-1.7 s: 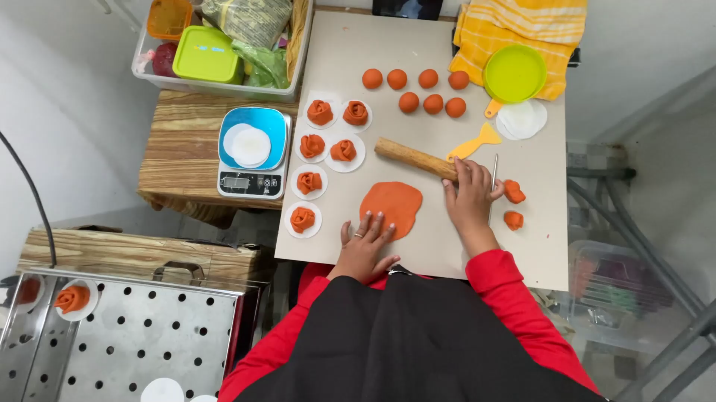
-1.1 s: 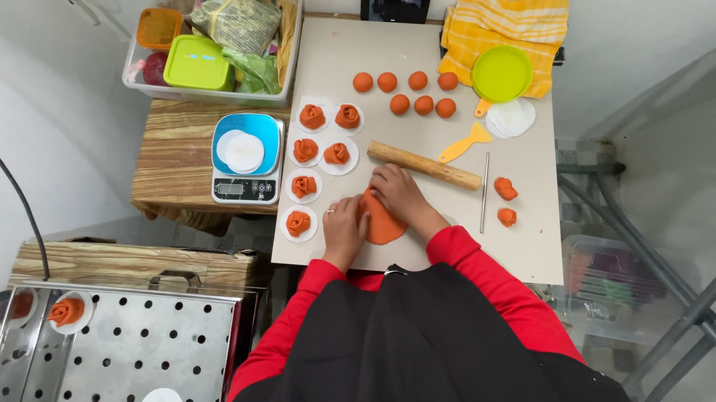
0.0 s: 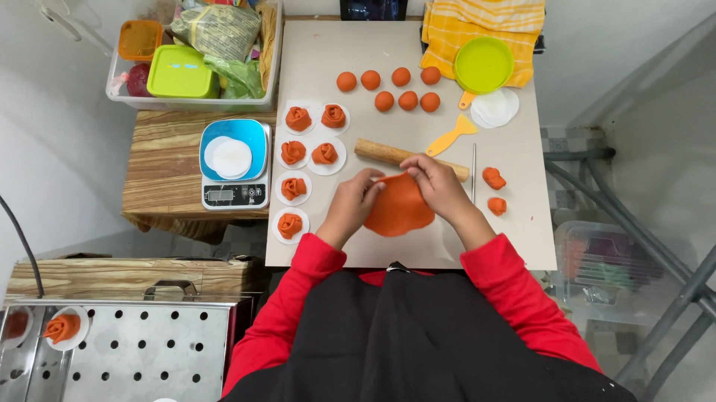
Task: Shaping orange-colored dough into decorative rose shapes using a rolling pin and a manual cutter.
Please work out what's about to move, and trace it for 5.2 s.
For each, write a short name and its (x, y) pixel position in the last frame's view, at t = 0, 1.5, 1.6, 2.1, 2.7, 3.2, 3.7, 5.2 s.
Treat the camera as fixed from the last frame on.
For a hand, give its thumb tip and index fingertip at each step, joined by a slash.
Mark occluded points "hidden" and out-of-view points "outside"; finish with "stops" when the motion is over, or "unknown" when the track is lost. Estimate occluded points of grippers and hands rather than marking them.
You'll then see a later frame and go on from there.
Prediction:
flat orange dough sheet: (398, 205) (390, 195) stops
wooden rolling pin: (412, 161) (403, 158) (412, 145) stops
yellow plastic dough cutter: (452, 136) (452, 136) (452, 136) (435, 140) (399, 161) (396, 161) (438, 181) (462, 225)
left hand: (381, 185)/(383, 175) (384, 227)/(362, 192) (384, 227)/(362, 192) (383, 224)/(361, 192) (381, 224)/(359, 193) (381, 223)/(360, 192) (377, 199)/(363, 178) (386, 212)/(389, 210)
right hand: (409, 169)/(404, 165) (435, 166)/(433, 153) (442, 155)/(433, 145) (434, 140)/(435, 137) (397, 162)/(399, 152) (395, 161)/(398, 159) (439, 180)/(443, 176) (477, 216)/(476, 203)

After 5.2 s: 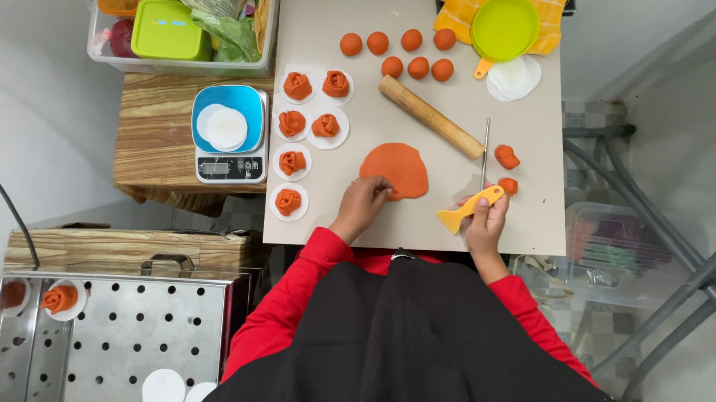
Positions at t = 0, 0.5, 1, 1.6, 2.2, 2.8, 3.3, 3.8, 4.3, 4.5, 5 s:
yellow plastic dough cutter: (469, 208) (468, 207) (467, 208) (467, 208) (468, 209) (479, 192) (467, 182) (469, 182) (475, 182) (463, 187) (433, 206)
left hand: (389, 191)/(392, 189) (388, 195)/(391, 188) (367, 184)/(372, 187) (363, 184)/(367, 187) (367, 199)/(370, 188) (377, 214)/(369, 190) stops
right hand: (486, 199)/(486, 185) (485, 199)/(485, 186) (485, 200)/(485, 186) (484, 200)/(484, 186) (483, 200)/(483, 187) (488, 173)/(487, 160) (486, 163)/(486, 149) (493, 168)/(494, 151) (498, 170)/(499, 156) (476, 174)/(476, 161) (436, 195)/(438, 183)

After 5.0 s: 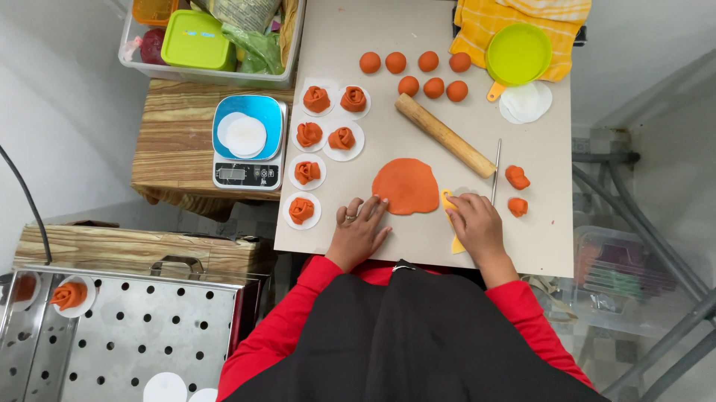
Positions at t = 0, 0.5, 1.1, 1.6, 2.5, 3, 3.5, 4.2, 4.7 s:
wooden rolling pin: (445, 135) (445, 135) (445, 126) (384, 191) (399, 201) (402, 208) (433, 164) (423, 128) (429, 130)
yellow plastic dough cutter: (453, 220) (450, 213) (477, 192) stops
left hand: (390, 228)/(386, 202) (391, 230)/(386, 204) (361, 201)/(352, 178) (386, 209)/(358, 178) (372, 229)/(376, 205) (372, 227)/(384, 216) (401, 234)/(386, 197) (401, 237)/(387, 201) (399, 217)/(377, 181)
right hand: (448, 210)/(450, 199) (443, 209)/(445, 203) (458, 147)/(467, 131) (401, 198)/(395, 170) (434, 202)/(457, 157) (414, 210)/(410, 194) (440, 191)/(450, 171) (441, 152)/(441, 127) (456, 204)/(470, 180)

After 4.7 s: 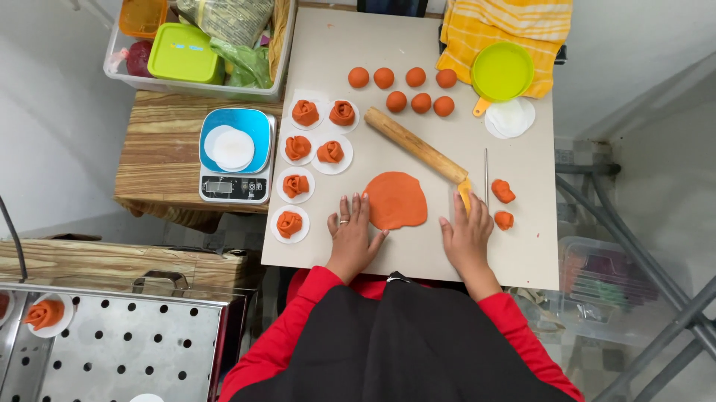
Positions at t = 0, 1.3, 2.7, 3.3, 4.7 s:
wooden rolling pin: (416, 145) (396, 153) (419, 127) stops
right hand: (443, 219)/(457, 194) (424, 184)/(428, 156) (497, 228)/(511, 216) (498, 230)/(514, 220) (506, 249)/(525, 241)

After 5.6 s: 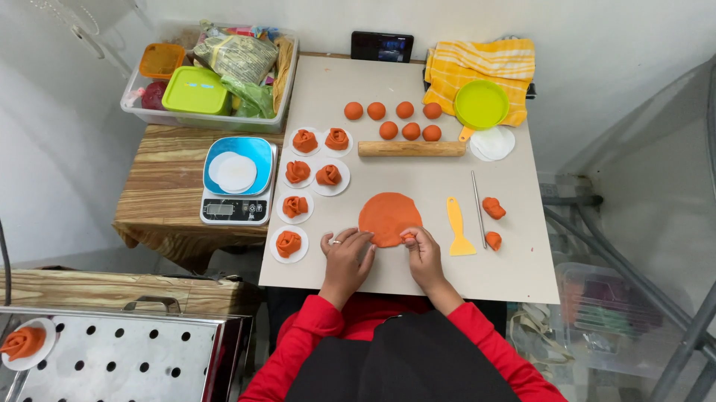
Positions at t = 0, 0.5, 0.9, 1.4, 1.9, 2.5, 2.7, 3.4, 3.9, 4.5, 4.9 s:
right hand: (407, 237)/(400, 235) (404, 238)/(410, 241) (401, 239)/(399, 233) (423, 229)/(410, 238) (398, 240)/(397, 235) (391, 220)/(391, 216) stops

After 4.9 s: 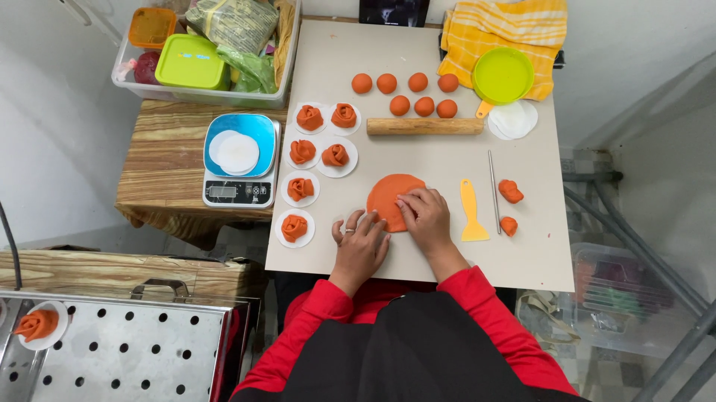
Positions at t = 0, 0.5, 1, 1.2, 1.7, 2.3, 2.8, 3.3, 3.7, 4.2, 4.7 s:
yellow plastic dough cutter: (470, 210) (470, 210) (470, 210) (470, 196) (469, 217) (465, 210) (426, 200) (421, 201) (443, 221) (464, 237) (476, 234)
left hand: (389, 236)/(385, 223) (389, 236)/(385, 222) (388, 231)/(373, 206) (393, 233)/(381, 208) (398, 207)/(397, 198) (401, 215)/(402, 205) (395, 214)/(397, 201) (399, 217)/(404, 204) (401, 215)/(405, 203) (415, 231)/(414, 214) (421, 244)/(416, 217)
right hand: (399, 200)/(400, 199) (399, 201)/(399, 199) (447, 200)/(455, 186) (458, 219)/(468, 202) (464, 223)/(480, 204) (469, 223)/(473, 218) (418, 203)/(425, 198) (415, 203)/(422, 203) (433, 221)/(439, 218) (453, 239)/(458, 237) (470, 230)/(472, 231)

